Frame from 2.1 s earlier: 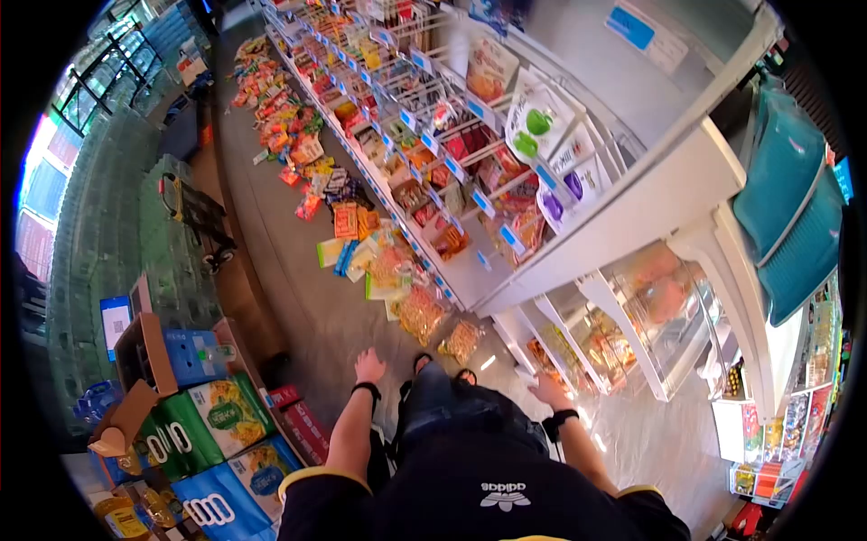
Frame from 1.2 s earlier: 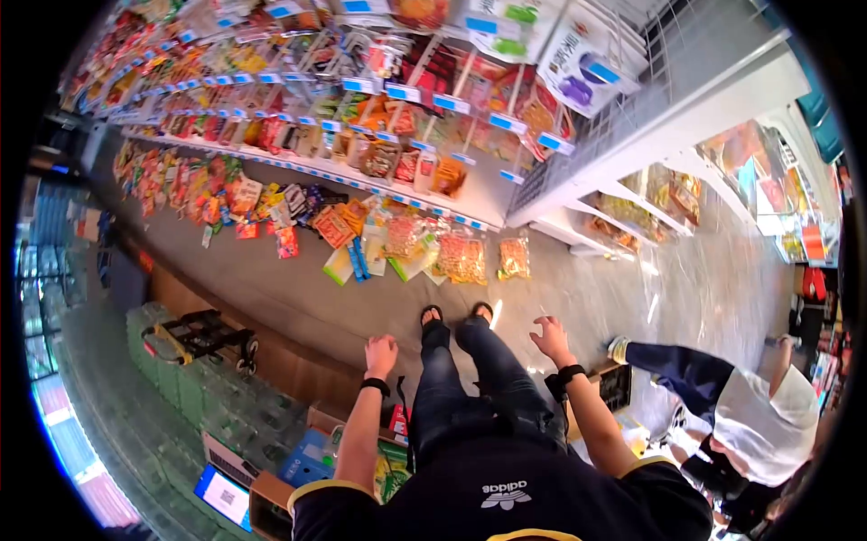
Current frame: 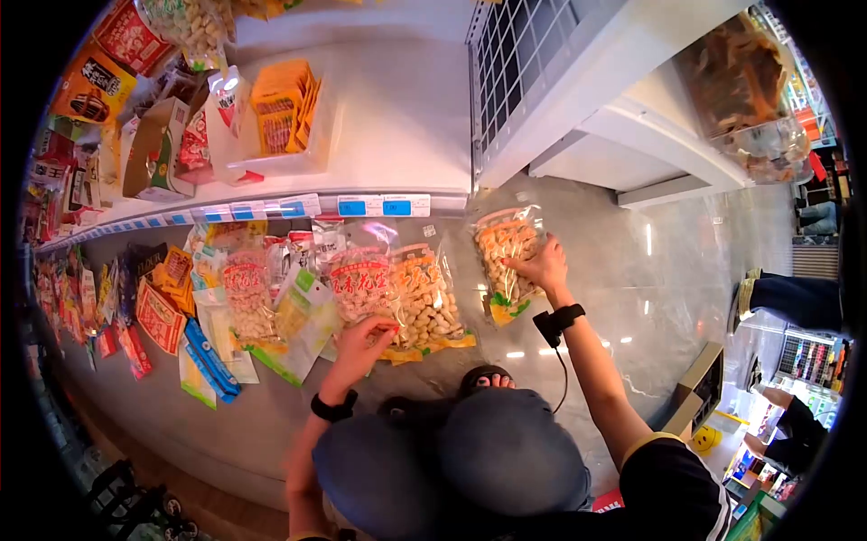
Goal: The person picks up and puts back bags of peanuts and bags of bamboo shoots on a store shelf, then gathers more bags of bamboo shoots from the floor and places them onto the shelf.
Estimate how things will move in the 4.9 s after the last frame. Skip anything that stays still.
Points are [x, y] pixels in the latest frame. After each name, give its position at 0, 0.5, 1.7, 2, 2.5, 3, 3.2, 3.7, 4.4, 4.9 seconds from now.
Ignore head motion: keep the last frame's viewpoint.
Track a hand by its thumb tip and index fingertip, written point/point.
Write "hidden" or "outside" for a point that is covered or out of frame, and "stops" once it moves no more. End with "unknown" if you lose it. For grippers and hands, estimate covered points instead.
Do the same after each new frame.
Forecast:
orange-label peanut bag: [509, 260] [521, 285] [457, 295] [547, 292] [495, 284] [485, 306] [510, 296] [511, 283] [434, 267] [464, 250]
orange-label peanut bag: [425, 298] [425, 298] [330, 355] [318, 347] [361, 326] [403, 312] [343, 347] [237, 393] [298, 316] [267, 352]
left hand: [392, 333]/[393, 325] [402, 354]/[400, 336] [344, 393]/[325, 374] [324, 381]/[333, 357] [368, 369]/[344, 340] [398, 352]/[382, 328] [324, 371]/[325, 346] [261, 406]/[257, 381] [293, 377]/[279, 353] [268, 407]/[239, 388]
right hand: [508, 262]/[549, 239] [521, 302]/[539, 273] [467, 302]/[490, 293] [533, 293]/[526, 282] [495, 295]/[479, 280] [501, 305]/[489, 292] [521, 298]/[502, 291] [510, 290]/[496, 288] [453, 291]/[460, 281] [497, 290]/[506, 265]

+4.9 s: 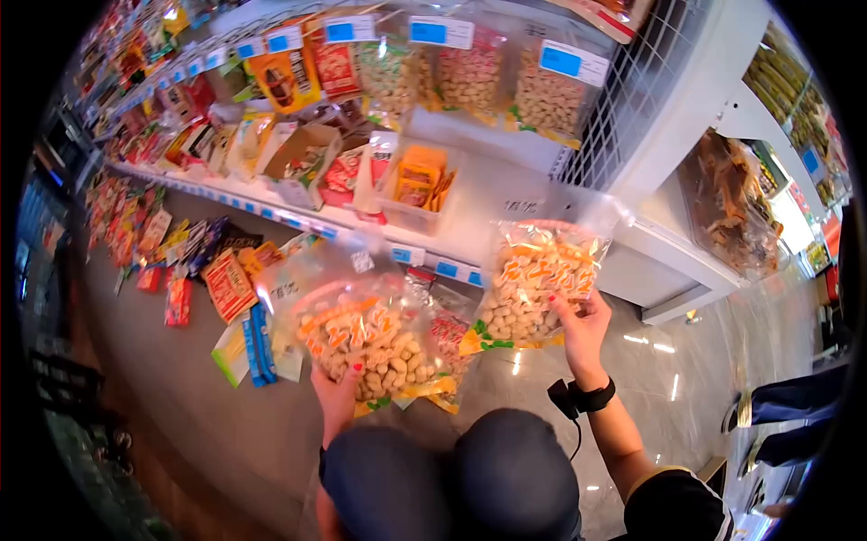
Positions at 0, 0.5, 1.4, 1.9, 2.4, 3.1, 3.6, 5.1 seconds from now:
orange-label peanut bag: [539, 277] [478, 243] [582, 82] [566, 104] [562, 108] [570, 103] [583, 108] [625, 88]
orange-label peanut bag: [359, 331] [325, 325] [428, 260] [465, 253] [445, 216] [421, 203] [412, 198] [512, 16]
left hand: [351, 361]/[328, 342] [316, 355]/[301, 341] [411, 301]/[392, 259] [446, 280]/[431, 239] [433, 249]/[416, 211] [411, 241]/[387, 200] [406, 235]/[376, 199] outside/[513, 5]
right hand: [555, 295]/[561, 286] [523, 271]/[534, 249] [559, 133]/[562, 131] [562, 134]/[565, 134] [564, 137]/[568, 140] [562, 138]/[569, 134] [557, 163]/[566, 158] [574, 133]/[586, 123]

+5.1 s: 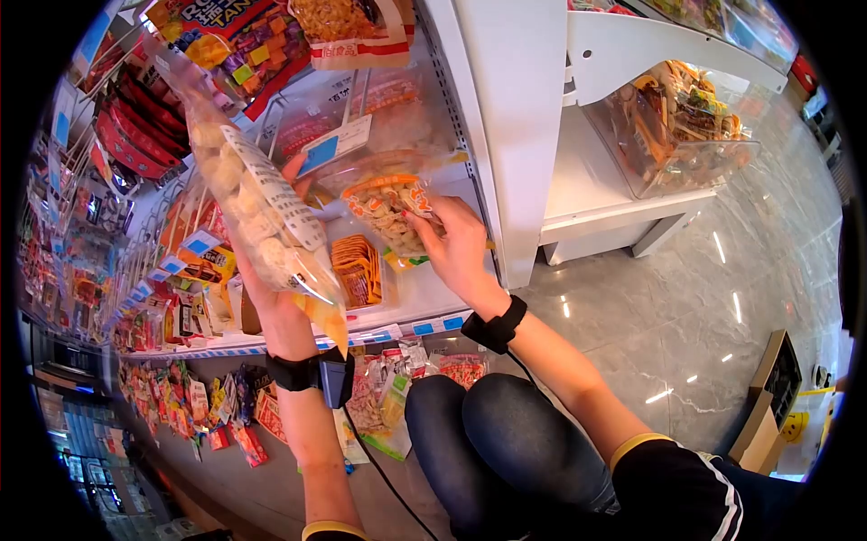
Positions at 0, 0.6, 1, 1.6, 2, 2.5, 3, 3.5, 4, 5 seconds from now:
orange-label peanut bag: [390, 210] [380, 211] [384, 207] [386, 205] [392, 200] [398, 187] [403, 174] stops
orange-label peanut bag: [257, 203] [254, 199] [254, 197] [256, 198] [269, 187] [310, 238] [314, 309] [337, 324] [335, 333] [373, 318]
left hand: [235, 215]/[258, 169] [227, 220]/[265, 171] [224, 217]/[262, 164] [225, 215]/[262, 166] [237, 216]/[271, 167] [297, 273]/[299, 251] [328, 341]/[312, 319] [357, 353]/[343, 330] [358, 355]/[345, 332] [302, 346]/[286, 322]
right hand: [415, 218]/[421, 197] [407, 218]/[416, 196] [409, 212]/[419, 189] [413, 216]/[421, 195] [419, 209]/[429, 183] [436, 213]/[432, 192] [393, 297]/[386, 255] [393, 333]/[395, 297] [381, 344]/[380, 296] [428, 313]/[428, 287]

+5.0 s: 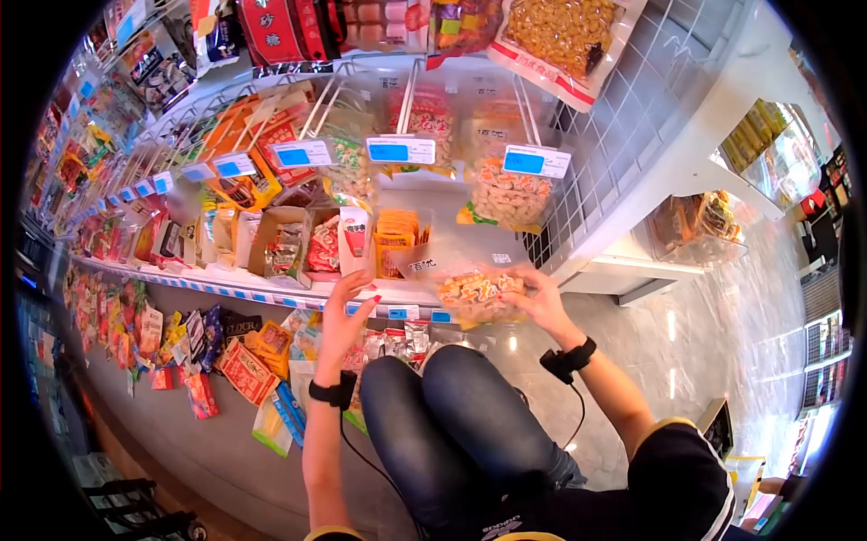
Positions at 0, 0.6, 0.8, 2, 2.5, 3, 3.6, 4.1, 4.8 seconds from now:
orange-label peanut bag: [477, 289] [503, 240] [507, 239] [499, 228] [510, 220] [501, 215] [504, 193] stops
left hand: [375, 301]/[362, 272] [501, 192]/[490, 175] [525, 143]/[510, 158] [534, 141]/[522, 152] [540, 134]/[532, 138] [531, 139]/[524, 145] [430, 199]/[434, 213] [318, 372]/[324, 375] [295, 481]/[303, 485]
right hand: [505, 299]/[508, 277] [528, 254]/[537, 237] [537, 249]/[543, 228] [552, 217]/[545, 218] [566, 209]/[556, 207] [551, 206]/[546, 204] [518, 267]/[531, 251] [482, 321]/[479, 318] [516, 342]/[512, 337]

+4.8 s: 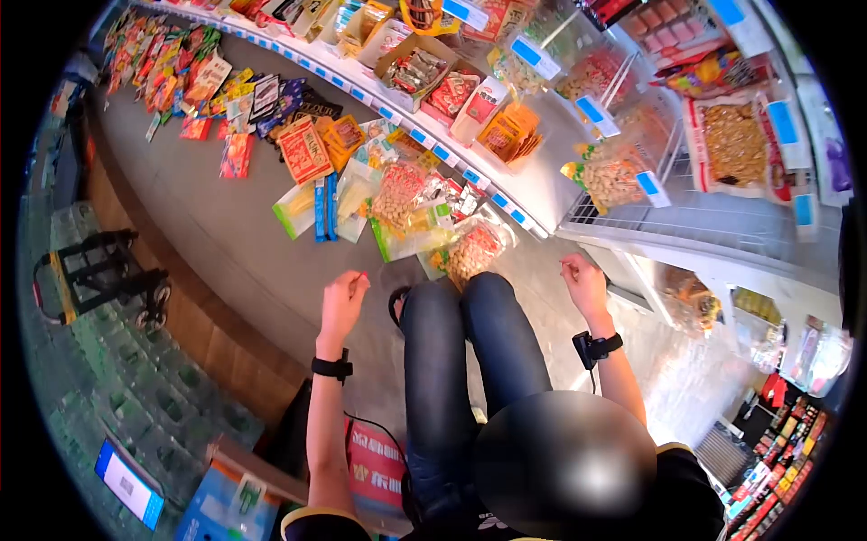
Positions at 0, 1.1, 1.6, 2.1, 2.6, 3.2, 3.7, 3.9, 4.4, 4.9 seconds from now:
pink-label peanut bag: [398, 193] [398, 193] [398, 193] [398, 193] [411, 190] [408, 198] [413, 204] [425, 206] [440, 192] [415, 194]
left hand: [363, 277]/[362, 282] [216, 404]/[213, 402] [314, 198]/[302, 198] [399, 201]/[387, 171] [423, 210]/[414, 176] [414, 199]/[397, 171] [409, 198]/[407, 192] [418, 205]/[418, 196] [429, 185]/[431, 180] [405, 184]/[408, 178]
right hand: [567, 268]/[566, 263] [617, 422]/[619, 414] [558, 338]/[556, 333] [475, 251]/[504, 245] [452, 236]/[478, 220] [459, 230]/[483, 221] [456, 235]/[482, 228] [455, 236]/[481, 228] [463, 238]/[485, 232] [486, 247]/[489, 252]

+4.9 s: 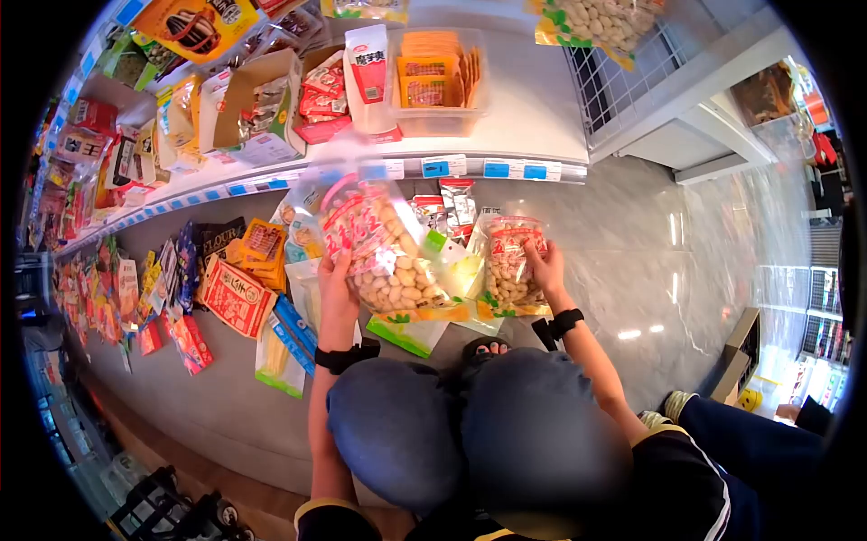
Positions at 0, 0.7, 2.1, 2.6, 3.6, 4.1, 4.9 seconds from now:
pink-label peanut bag: [379, 250] [327, 240] [304, 257] [199, 93] outside outside hidden
pink-label peanut bag: [512, 264] [576, 224] [510, 90] [514, 47] [578, 54] [548, 5] outside
left hand: [345, 249]/[346, 236] [302, 251]/[323, 230] [292, 286]/[276, 267] [176, 156]/[170, 119] outside unknown
right hand: [526, 244]/[533, 247] [564, 183]/[552, 200] [587, 48]/[564, 42] outside outside/[620, 3] outside outside

